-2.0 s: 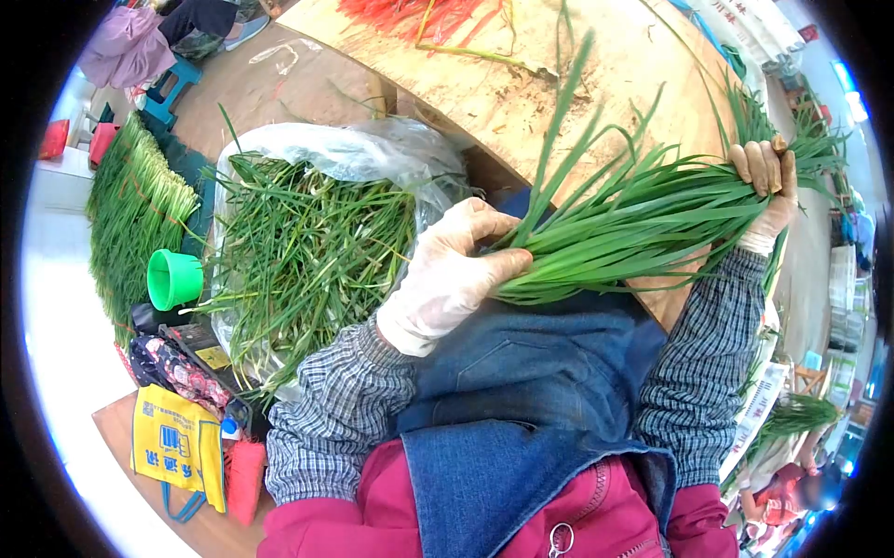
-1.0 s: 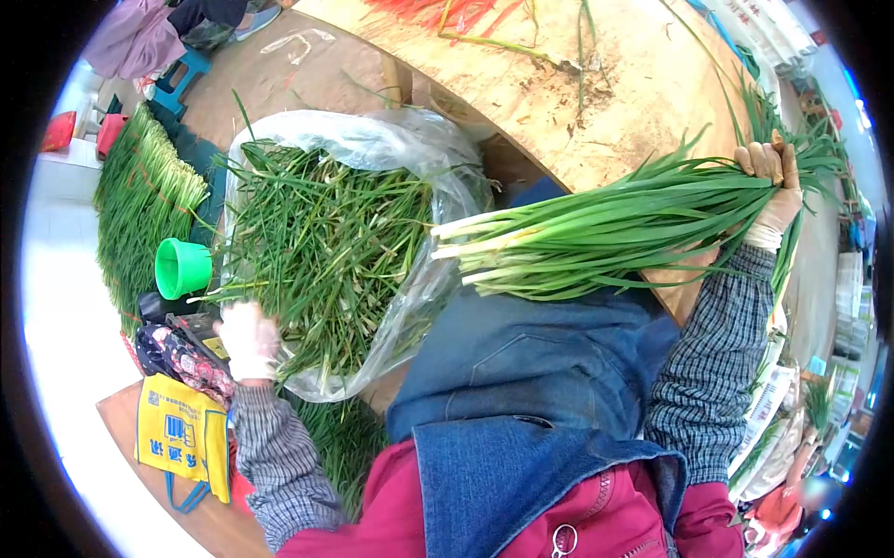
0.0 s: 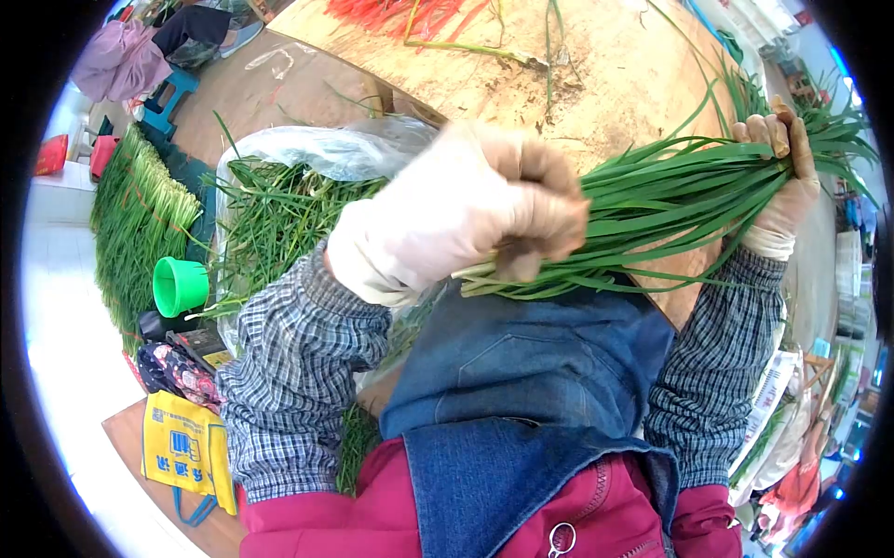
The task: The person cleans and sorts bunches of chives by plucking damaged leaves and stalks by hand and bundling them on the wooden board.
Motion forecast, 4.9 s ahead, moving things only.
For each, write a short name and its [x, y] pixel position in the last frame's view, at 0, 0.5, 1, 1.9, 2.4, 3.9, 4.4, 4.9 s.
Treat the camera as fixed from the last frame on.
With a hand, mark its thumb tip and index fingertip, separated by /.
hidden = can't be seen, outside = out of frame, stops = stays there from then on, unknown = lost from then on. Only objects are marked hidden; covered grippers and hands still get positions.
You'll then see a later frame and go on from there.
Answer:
bunch of green chives: [650, 209] [619, 221] [625, 221] [615, 242] [616, 252] [632, 292] [635, 292] [645, 278]
left hand: [573, 221]/[566, 229] [301, 264]/[293, 249] [475, 259]/[476, 246] [262, 282]/[254, 269] [318, 271]/[329, 263] [429, 273]/[430, 216] [372, 207]/[386, 214] [526, 316]/[524, 299]
right hand: [800, 127]/[783, 113] [785, 139]/[776, 124] [775, 143]/[759, 123] [782, 166]/[771, 158] [792, 185]/[781, 172] [823, 279]/[824, 258] stops

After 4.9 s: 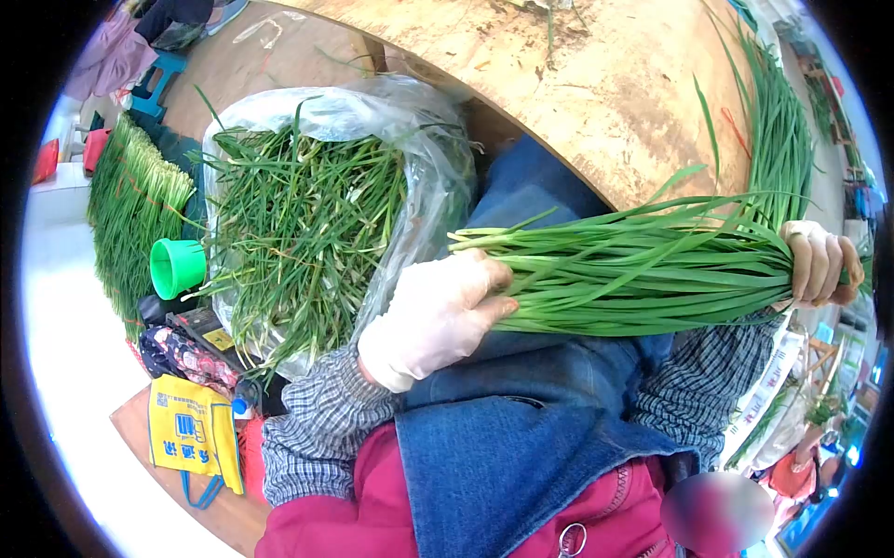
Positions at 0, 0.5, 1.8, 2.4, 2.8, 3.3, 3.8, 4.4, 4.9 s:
left hand: [503, 306]/[501, 287] [287, 290]/[282, 288] [455, 257]/[453, 245] [493, 251]/[496, 241] [325, 236]/[324, 230] [488, 249]/[497, 232] [504, 257]/[508, 242] [404, 224]/[399, 224] [474, 231]/[489, 204]
right hand: [847, 299]/[850, 279] [840, 300]/[843, 284] [846, 328]/[849, 317] [838, 332]/[843, 319] [837, 327]/[841, 318] [840, 339]/[839, 339] [837, 344]/[837, 345] [833, 342]/[837, 342] [841, 306]/[842, 288]

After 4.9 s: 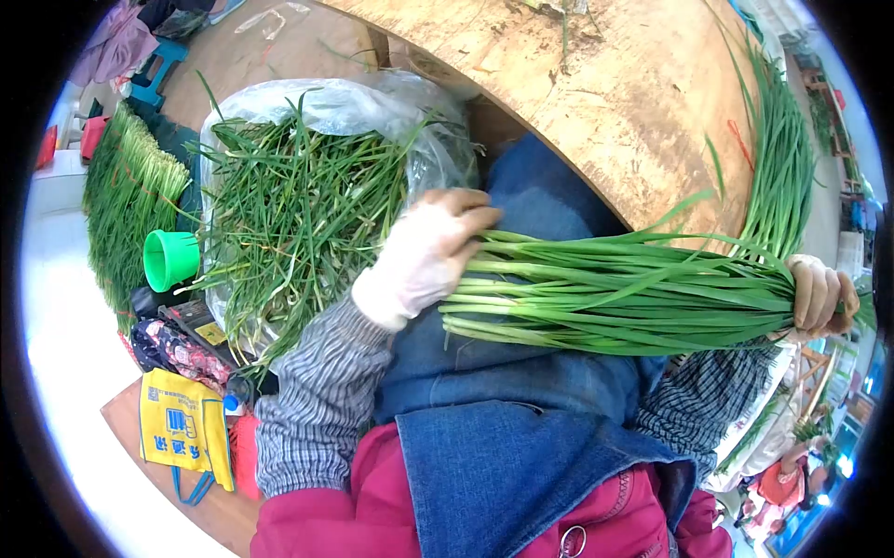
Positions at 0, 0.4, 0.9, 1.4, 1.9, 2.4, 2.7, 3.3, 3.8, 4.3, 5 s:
bunch of green chives: [640, 293] [639, 292] [640, 274] [647, 268] [650, 265] [655, 266] [642, 262] [647, 263] [660, 262] [647, 265] [660, 261]
left hand: [477, 240]/[494, 213] [456, 237]/[462, 229] [444, 201]/[444, 191] [493, 261]/[507, 218] [526, 242]/[518, 216] [517, 229]/[508, 218] [396, 215]/[395, 211] [494, 248]/[494, 234] [516, 248]/[522, 227] [234, 258]/[231, 246] [509, 268]/[521, 254]
right hand: [842, 330]/[844, 314] [842, 321]/[844, 305] [842, 271]/[836, 257] [841, 277]/[835, 262] [842, 271]/[834, 257] [845, 273]/[838, 259] [841, 265]/[833, 251] [840, 279]/[833, 264] [841, 276]/[834, 263] [842, 270]/[837, 255] [840, 272]/[833, 262]

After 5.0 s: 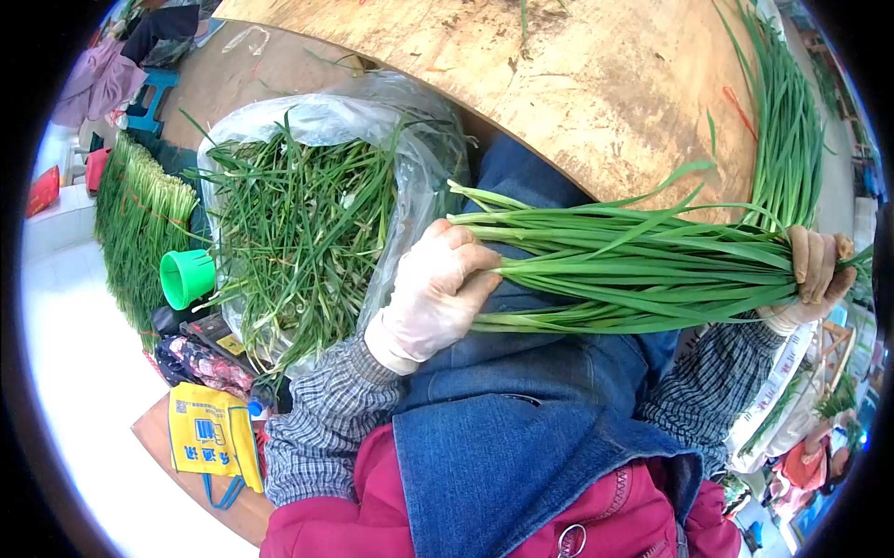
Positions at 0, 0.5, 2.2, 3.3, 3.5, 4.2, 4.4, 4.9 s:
bunch of green chives: [643, 266] [638, 256] [586, 110] [574, 109] [573, 110] [590, 122] [583, 112] [635, 105]
left hand: [489, 277]/[497, 265] [456, 210]/[457, 204] [360, 236]/[353, 208] [476, 274]/[472, 247] [504, 295]/[497, 278] [453, 301]/[464, 281] [387, 177]/[395, 163] [549, 270]/[556, 235]
right hand: [852, 270]/[844, 259] [848, 229]/[839, 219] outside [581, 280]/[570, 278] [592, 298]/[579, 293] [592, 292]/[583, 294] [568, 267]/[557, 278] [569, 229]/[556, 214]

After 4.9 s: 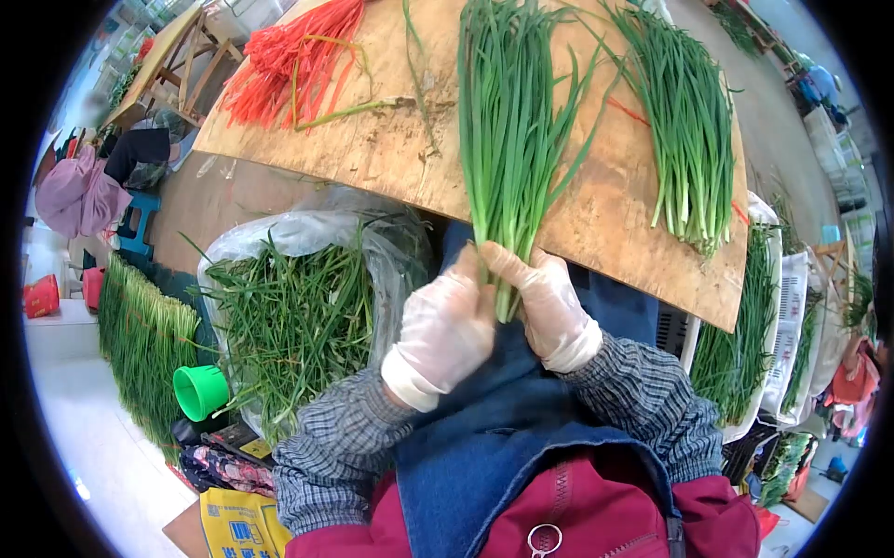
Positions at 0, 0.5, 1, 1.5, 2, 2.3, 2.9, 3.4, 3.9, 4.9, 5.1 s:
bunch of green chives: [510, 139] [600, 121] [372, 342] [531, 65] [517, 137] [516, 137] [511, 135] [758, 90] [702, 118] [681, 124] [681, 133]
left hand: [490, 284]/[488, 257] [513, 304]/[519, 268] [517, 400]/[522, 370] [462, 352]/[475, 322] [523, 315]/[516, 282] [535, 325]/[516, 289] [557, 240]/[550, 232] [768, 12]/[766, 30] [723, 124]/[704, 130] [676, 122]/[671, 114] [675, 114]/[668, 111]
right hand: [491, 246]/[485, 242] [627, 231]/[610, 219] [512, 429]/[500, 386] [575, 222]/[537, 205] [544, 234]/[521, 236] [535, 237]/[516, 241] [550, 285]/[548, 271] [762, 177]/[759, 171] [707, 166]/[701, 180] [703, 127]/[719, 118] [702, 132]/[719, 119]

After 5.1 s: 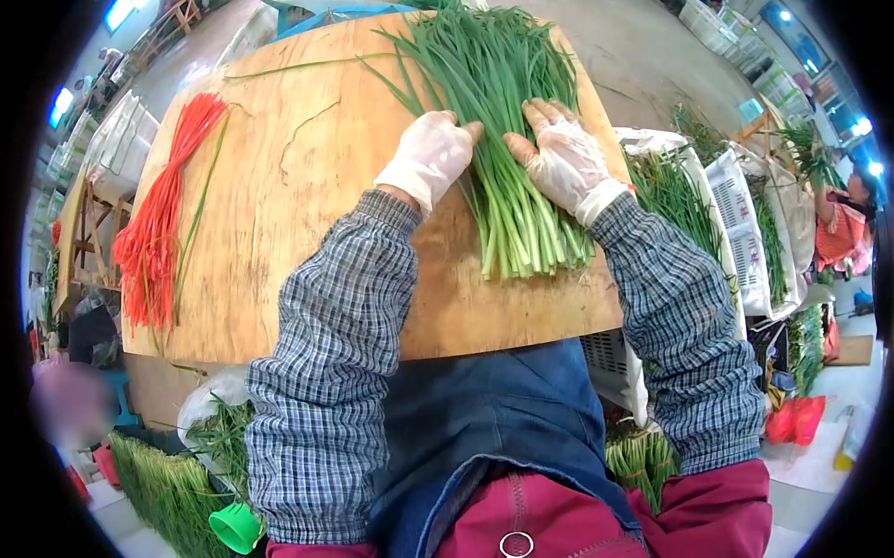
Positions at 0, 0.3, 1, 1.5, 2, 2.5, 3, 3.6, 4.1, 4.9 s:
handful of untrimmed chives: hidden hidden hidden hidden hidden hidden hidden [679, 303] [678, 306] [684, 327]
left hand: [472, 135]/[467, 132] [473, 145]/[464, 147] [493, 230]/[487, 244] [327, 297]/[334, 296] [287, 461]/[305, 468] [578, 384]/[579, 387] [585, 356]/[585, 363] [587, 345]/[584, 354] [587, 346]/[587, 352] [682, 374]/[664, 375]
right hand: [509, 139]/[533, 103] [490, 146]/[485, 102] [479, 159]/[467, 127] [477, 158]/[466, 125] [696, 123]/[686, 100] [748, 375]/[747, 371] [718, 350]/[734, 336] [708, 348]/[725, 330] [708, 347]/[719, 340] [672, 396]/[671, 388]

